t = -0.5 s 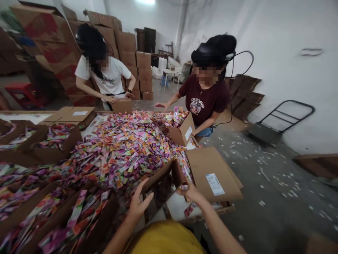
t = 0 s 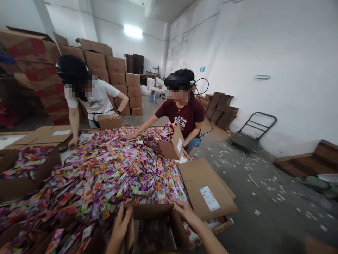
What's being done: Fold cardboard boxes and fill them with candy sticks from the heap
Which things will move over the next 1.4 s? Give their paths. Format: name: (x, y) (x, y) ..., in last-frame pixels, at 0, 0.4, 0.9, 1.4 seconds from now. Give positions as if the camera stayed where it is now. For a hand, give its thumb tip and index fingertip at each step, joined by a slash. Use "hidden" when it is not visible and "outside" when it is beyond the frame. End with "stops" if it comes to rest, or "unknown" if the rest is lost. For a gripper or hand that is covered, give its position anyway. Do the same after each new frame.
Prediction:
brown cardboard box: (154, 227) (152, 228) (152, 234) (154, 236)
left hand: (133, 208)/(130, 200) (137, 223)/(138, 210) outside/(143, 226) (144, 238)/(142, 228)
right hand: (174, 207)/(169, 203) (169, 214)/(169, 200) (173, 241)/(169, 225) (170, 228)/(168, 224)

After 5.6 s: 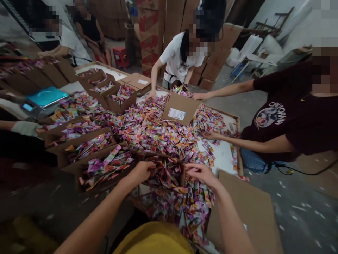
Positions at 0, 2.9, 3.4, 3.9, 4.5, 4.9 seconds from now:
brown cardboard box: (163, 173) (110, 172) stops
brown cardboard box: (244, 215) hidden hidden (223, 217) (170, 205) (163, 210)
left hand: (149, 171)/(155, 169) (163, 213)/(173, 194) unknown

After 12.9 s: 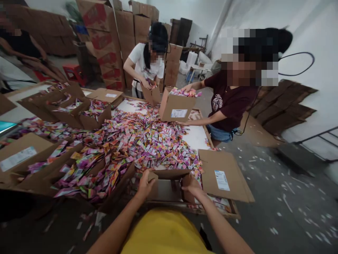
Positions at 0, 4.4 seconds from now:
brown cardboard box: (169, 186) (158, 180)
left hand: (155, 180)/(154, 171) (144, 176)/(138, 185)
right hand: (184, 188)/(187, 173) (171, 169)/(170, 170)

